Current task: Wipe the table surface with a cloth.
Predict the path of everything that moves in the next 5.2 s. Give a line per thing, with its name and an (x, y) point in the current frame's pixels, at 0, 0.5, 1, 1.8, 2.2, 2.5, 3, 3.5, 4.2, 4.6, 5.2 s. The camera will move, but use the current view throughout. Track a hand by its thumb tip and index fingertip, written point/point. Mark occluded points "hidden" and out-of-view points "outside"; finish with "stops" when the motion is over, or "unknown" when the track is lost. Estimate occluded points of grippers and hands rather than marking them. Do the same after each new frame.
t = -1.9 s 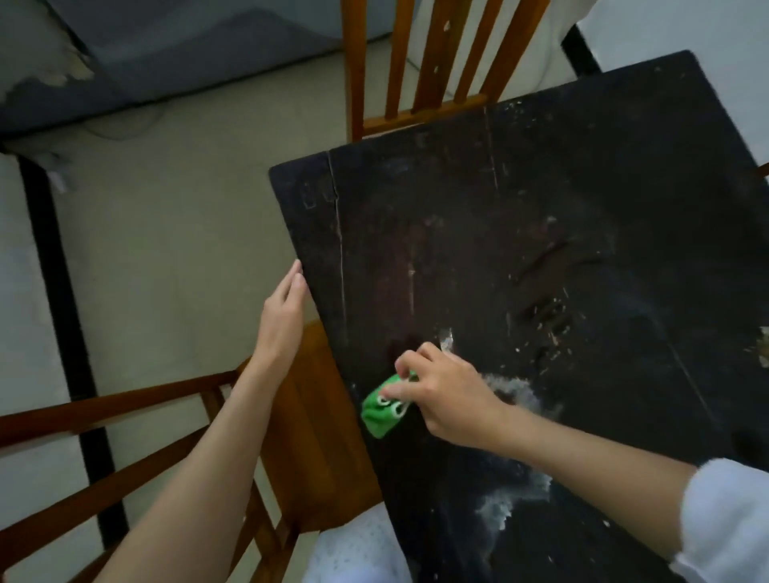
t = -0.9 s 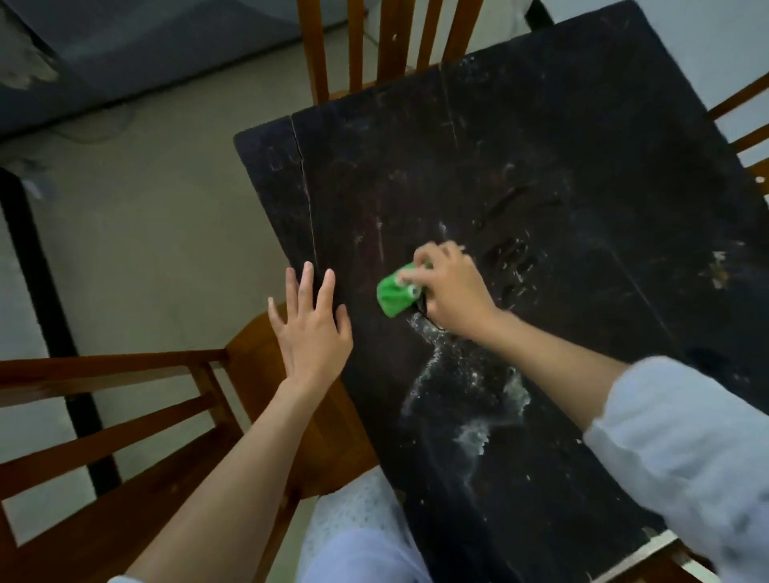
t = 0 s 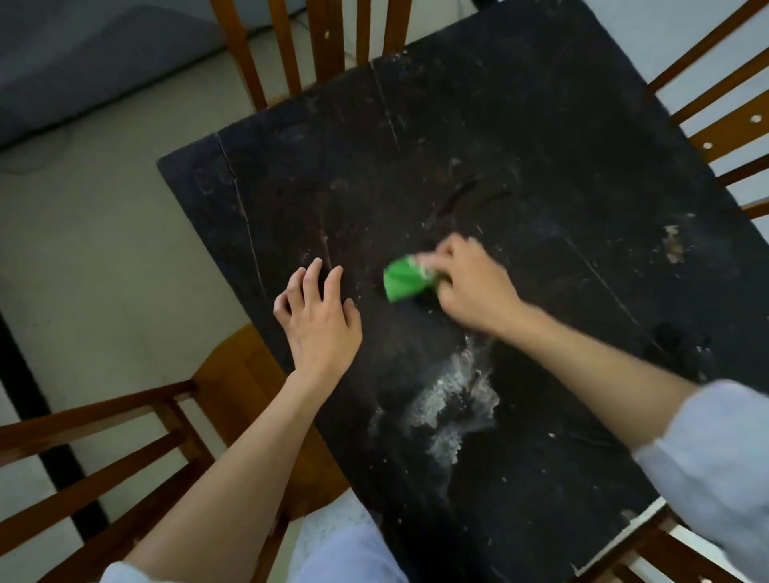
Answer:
green cloth: (410, 276) (349, 350) (327, 349) (492, 135) (418, 259) (426, 246) (364, 325) (336, 353) (393, 449) (467, 291) (434, 303)
left hand: (346, 301)/(334, 269) (277, 291)/(274, 256) (259, 287)/(248, 263) (307, 279)/(296, 260) (308, 280)/(294, 261) (307, 280)/(295, 261) (308, 280)/(296, 259) (283, 282)/(283, 251) (299, 339)/(285, 306) (345, 358)/(337, 324) (345, 354)/(337, 322)
right hand: (443, 275)/(413, 253) (378, 333)/(337, 320) (353, 323)/(317, 317) (501, 156)/(507, 137) (433, 266)/(418, 247) (453, 266)/(437, 237) (395, 332)/(367, 307) (375, 363)/(341, 342) (431, 446)/(389, 433) (499, 314)/(483, 283) (458, 325)/(448, 294)

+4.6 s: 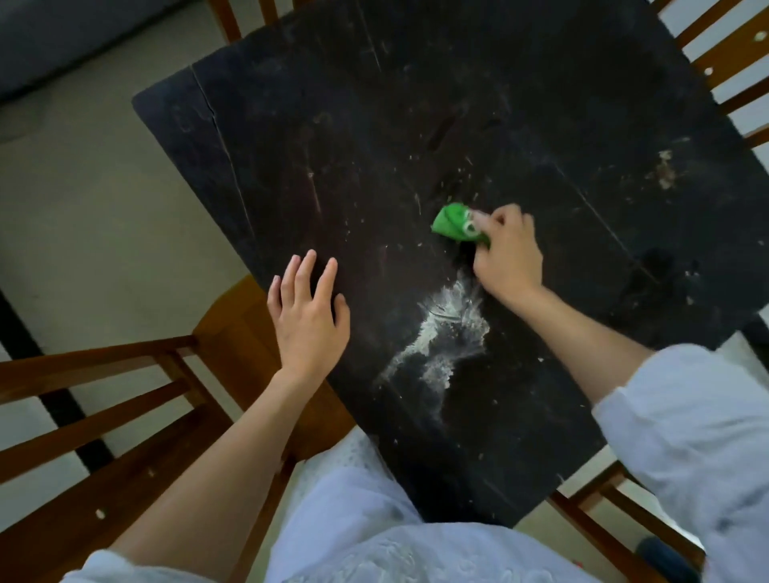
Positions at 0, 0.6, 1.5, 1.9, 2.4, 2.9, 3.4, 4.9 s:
green cloth: (458, 224) (424, 236) (515, 226) (519, 286) (526, 310) (501, 211) (568, 174) (416, 330)
left hand: (338, 294)/(328, 262) (337, 290)/(328, 259) (350, 303)/(344, 269) (357, 299)/(346, 267) (353, 293)/(347, 270) (356, 246)/(348, 217) (363, 210)/(353, 179) (359, 239)/(347, 198)
right hand: (489, 244)/(473, 215) (448, 256)/(438, 227) (536, 250)/(533, 220) (538, 307)/(536, 281) (531, 330)/(539, 315) (504, 234)/(513, 216) (569, 195)/(585, 177) (448, 334)/(423, 307)

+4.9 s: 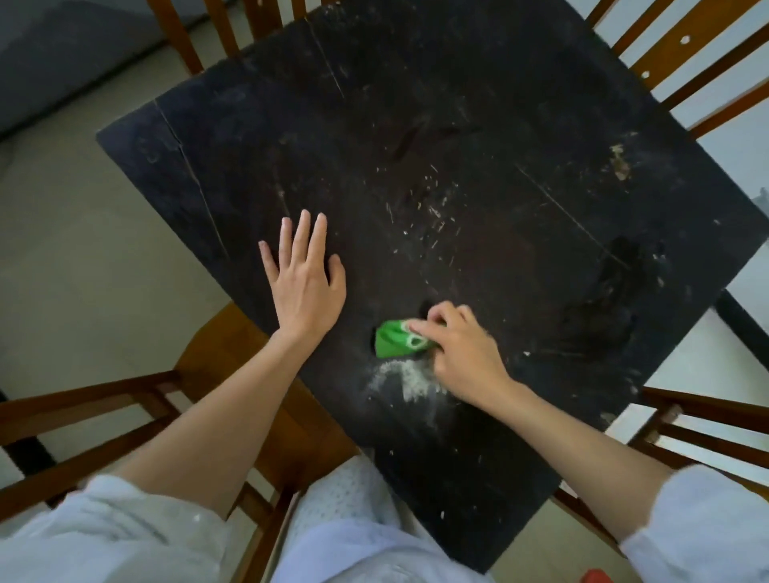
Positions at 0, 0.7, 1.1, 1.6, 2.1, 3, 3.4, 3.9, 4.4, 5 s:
green cloth: (400, 338) (356, 274) (321, 365) (375, 436) (416, 458) (450, 293) (447, 378) (472, 386) (461, 366) (485, 349)
left hand: (334, 253)/(318, 214) (282, 357)/(265, 321) (252, 367)/(245, 338) (244, 357)/(233, 329) (297, 356)/(282, 324) (339, 364)/(321, 327) (407, 370)/(424, 329) (451, 355)/(458, 345) (456, 367)/(458, 362) (442, 308)/(488, 352)
right hand: (432, 339)/(404, 315) (388, 283)/(365, 254) (360, 362)/(327, 348) (401, 436)/(367, 432) (437, 472)/(407, 462) (478, 315)/(465, 283) (452, 381)/(453, 360) (479, 366)/(475, 355) (495, 389)/(485, 372) (485, 348)/(484, 340)

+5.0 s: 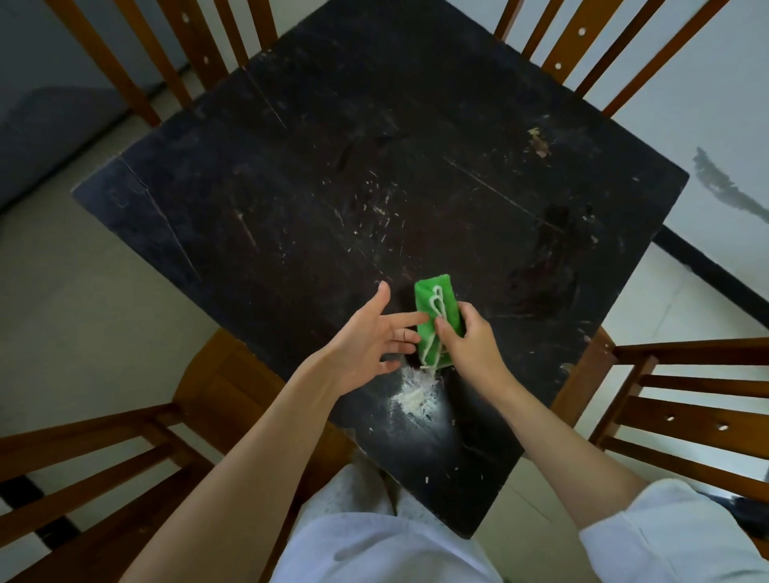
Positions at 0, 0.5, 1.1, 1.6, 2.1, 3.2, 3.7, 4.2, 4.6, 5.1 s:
green cloth: (436, 317) (412, 298) (376, 358) (327, 343) (340, 405) (372, 375) (409, 399) (422, 394) (398, 383) (353, 415)
left hand: (387, 285)/(436, 318) (331, 322)/(310, 292) (302, 336)/(286, 301) (277, 357)/(253, 324) (253, 357)/(248, 327) (320, 379)/(311, 347) (330, 376)/(312, 345) (349, 391)/(330, 360) (334, 389)/(326, 356) (311, 417)/(299, 382)
right hand: (435, 316)/(435, 310) (434, 315)/(427, 295) (398, 375)/(386, 354) (361, 351)/(337, 333) (371, 400)/(342, 395) (399, 365)/(367, 353) (438, 390)/(405, 377) (447, 389)/(419, 373) (424, 382)/(401, 363) (385, 402)/(352, 392)

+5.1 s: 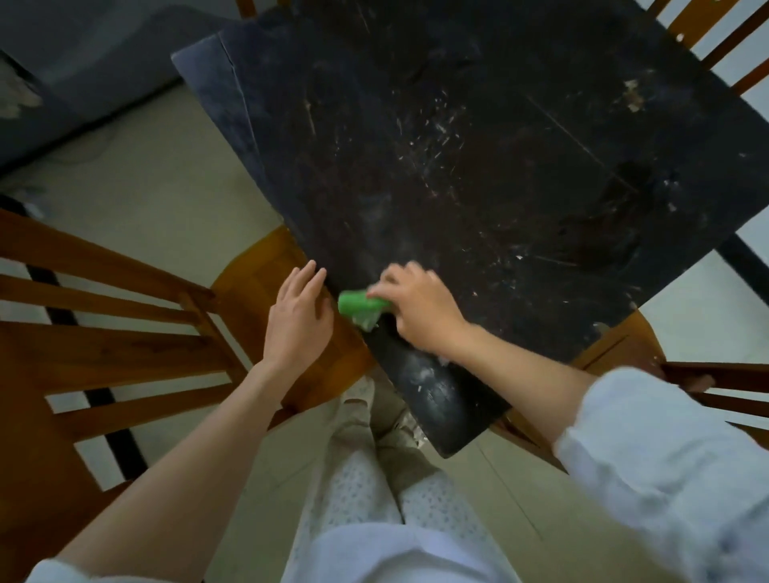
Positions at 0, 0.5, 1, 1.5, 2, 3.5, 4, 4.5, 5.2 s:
green cloth: (363, 307) (497, 300) (477, 320) (504, 231) (417, 283) outside outside outside outside
left hand: (324, 298)/(321, 265) (357, 310)/(358, 278) (364, 307)/(360, 278) (362, 307)/(359, 281) (355, 310)/(360, 280) outside outside outside outside
right hand: (397, 303)/(368, 286) (506, 319)/(513, 295) (487, 338)/(495, 317) (520, 259)/(521, 238) (444, 300)/(429, 275) outside outside outside outside

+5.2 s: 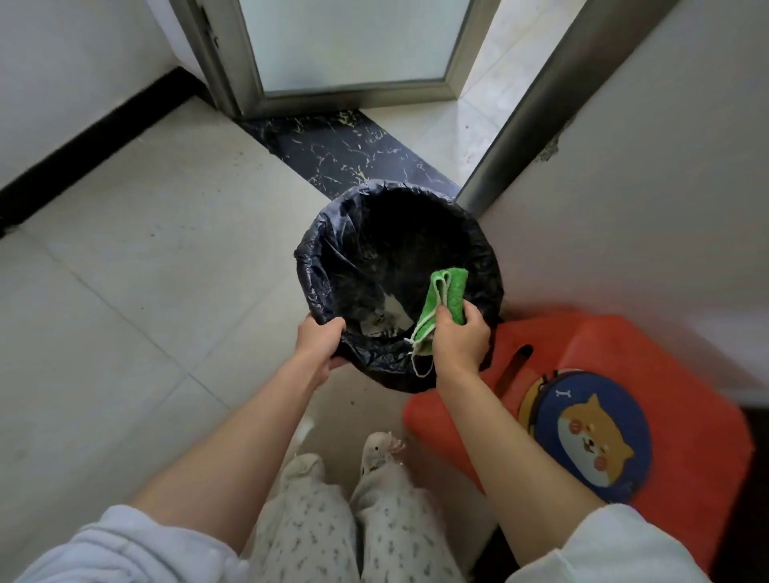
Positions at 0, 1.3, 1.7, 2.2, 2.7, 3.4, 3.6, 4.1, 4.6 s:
trash bin with black liner: (398, 284) outside hidden hidden hidden hidden hidden hidden hidden

